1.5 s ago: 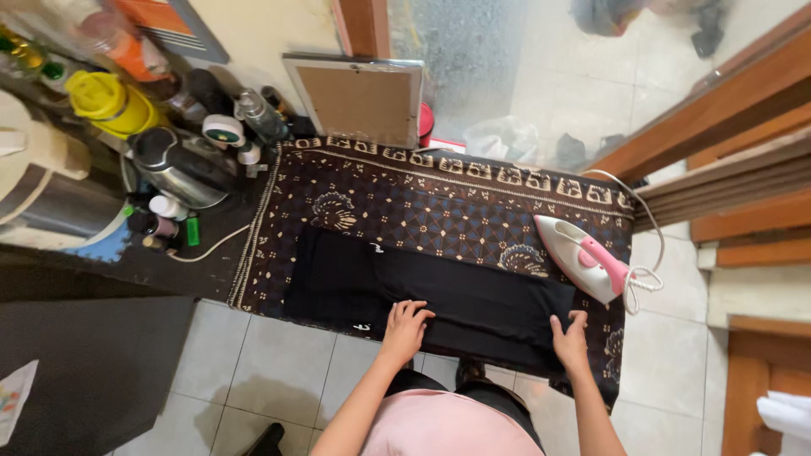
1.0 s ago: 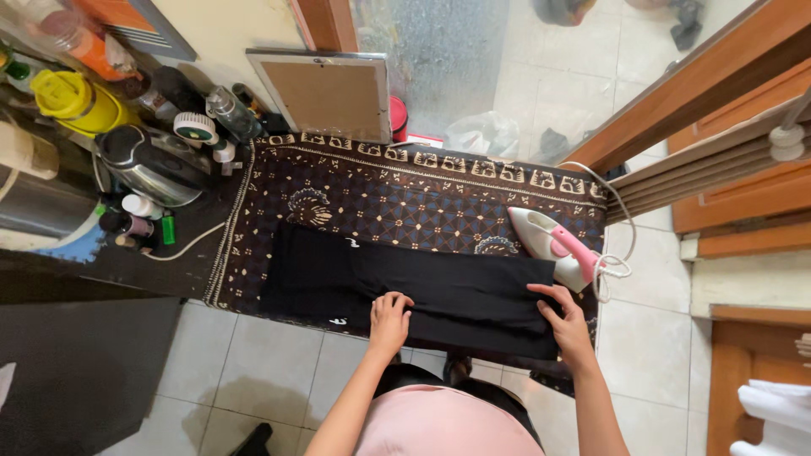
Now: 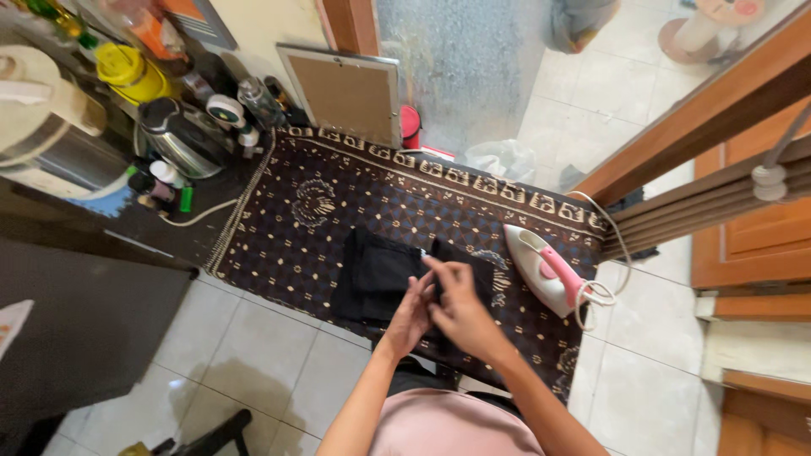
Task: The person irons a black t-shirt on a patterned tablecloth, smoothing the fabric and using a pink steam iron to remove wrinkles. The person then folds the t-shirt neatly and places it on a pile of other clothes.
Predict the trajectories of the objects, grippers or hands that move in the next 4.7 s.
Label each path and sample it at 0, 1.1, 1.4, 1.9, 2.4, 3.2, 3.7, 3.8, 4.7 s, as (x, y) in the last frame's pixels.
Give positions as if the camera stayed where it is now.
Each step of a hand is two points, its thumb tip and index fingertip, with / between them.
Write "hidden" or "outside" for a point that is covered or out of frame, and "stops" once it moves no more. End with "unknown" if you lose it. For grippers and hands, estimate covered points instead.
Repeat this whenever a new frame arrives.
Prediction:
black t-shirt with white lettering: (405, 281) (374, 278) stops
pink and white steam iron: (546, 270) (518, 249) (527, 264) (425, 279) (367, 260) (368, 251) (449, 276) (459, 281) (394, 293)
left hand: (411, 280)/(435, 273) (341, 271)/(344, 254) (336, 279)/(341, 262) (345, 300)/(334, 273) (325, 303)/(316, 294) (325, 313)/(319, 310) (325, 313)/(320, 310) stops
right hand: (435, 312)/(426, 260) (528, 262)/(540, 239) (531, 261)/(543, 252) (422, 282)/(434, 257) (352, 261)/(368, 248) (363, 254)/(379, 236) (448, 273)/(469, 260) (459, 275)/(481, 267) (391, 301)/(404, 279)

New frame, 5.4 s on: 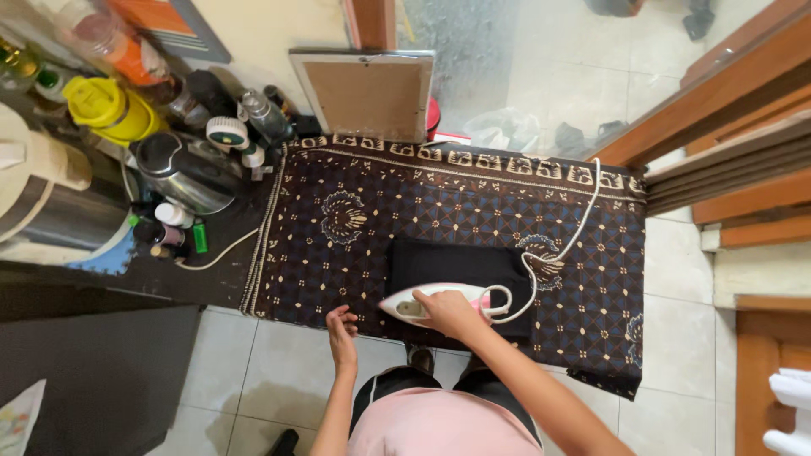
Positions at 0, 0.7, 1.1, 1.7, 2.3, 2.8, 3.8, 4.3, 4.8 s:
black t-shirt with white lettering: (459, 275) (459, 275) (459, 275) (459, 275) (467, 284) (518, 206) (456, 250) stops
pink and white steam iron: (435, 305) (526, 302) (550, 271) (585, 273) (598, 270) (598, 270) (579, 269) (490, 244) (485, 226)
left hand: (334, 312)/(347, 305) (432, 309)/(416, 269) unknown
right hand: (416, 320)/(420, 296) (503, 297)/(522, 287) (534, 250)/(559, 253) (568, 252)/(598, 255) (514, 273)/(527, 274) (519, 224)/(529, 202) (576, 253)/(594, 245) (474, 235)/(488, 216) (462, 209)/(471, 191)

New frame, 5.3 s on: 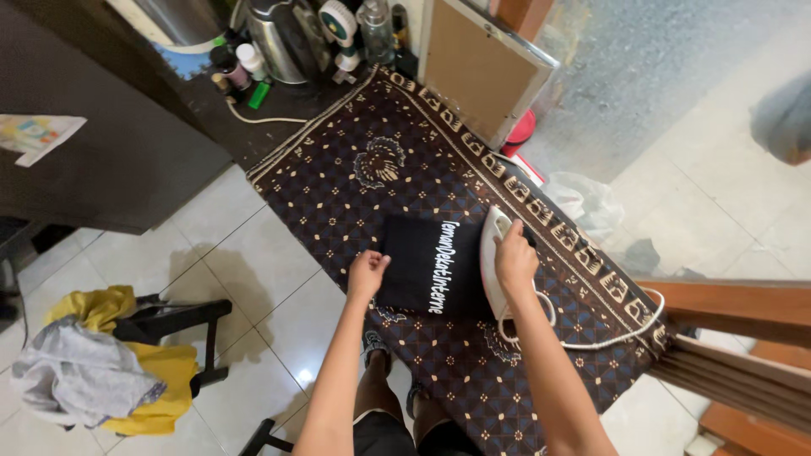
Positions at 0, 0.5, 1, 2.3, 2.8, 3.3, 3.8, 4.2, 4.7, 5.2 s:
pink and white steam iron: (499, 263) (551, 288) (478, 273) (537, 292) (396, 263) (397, 263) (484, 360) (489, 308) (495, 297) (527, 300)
left hand: (390, 258)/(379, 258) (386, 285)/(378, 279) (388, 285)/(380, 278) (376, 296)/(372, 297) (330, 286)/(337, 288) (332, 282)/(341, 284) (389, 296)/(393, 276) (414, 324)/(415, 293) stops
right hand: (495, 237)/(516, 233) (547, 261)/(573, 255) (470, 251)/(491, 239) (541, 269)/(568, 261) (391, 245)/(405, 226) (395, 249)/(415, 224) (476, 335)/(489, 315) (473, 284)/(492, 269) (483, 273)/(504, 252) (522, 273)/(548, 259)

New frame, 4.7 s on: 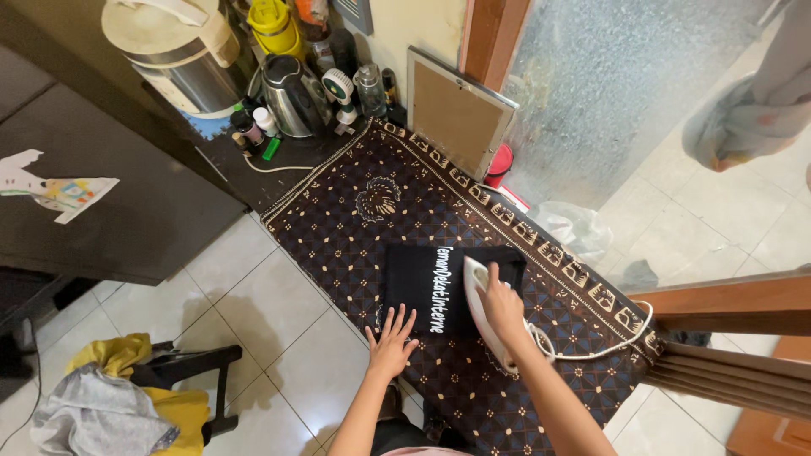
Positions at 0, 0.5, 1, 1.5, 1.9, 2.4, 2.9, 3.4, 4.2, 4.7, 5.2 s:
black t-shirt with white lettering: (450, 290) (450, 290) (450, 290) (459, 291) (450, 296) (331, 386) outside outside outside outside outside
pink and white steam iron: (489, 310) (519, 311) (547, 306) (551, 294) (555, 296) (555, 296) hidden hidden hidden hidden hidden
left hand: (418, 342)/(415, 310) (418, 341)/(416, 311) (400, 313)/(380, 292) (401, 308)/(397, 304) (428, 305)/(420, 300) (346, 395)/(381, 380) outside/(250, 444) outside outside outside outside
right hand: (476, 288)/(494, 267) (512, 286)/(534, 271) (550, 275)/(577, 271) (546, 264)/(573, 259) (427, 368)/(420, 311) (376, 386)/(353, 373) outside outside outside outside (297, 454)/(293, 442)

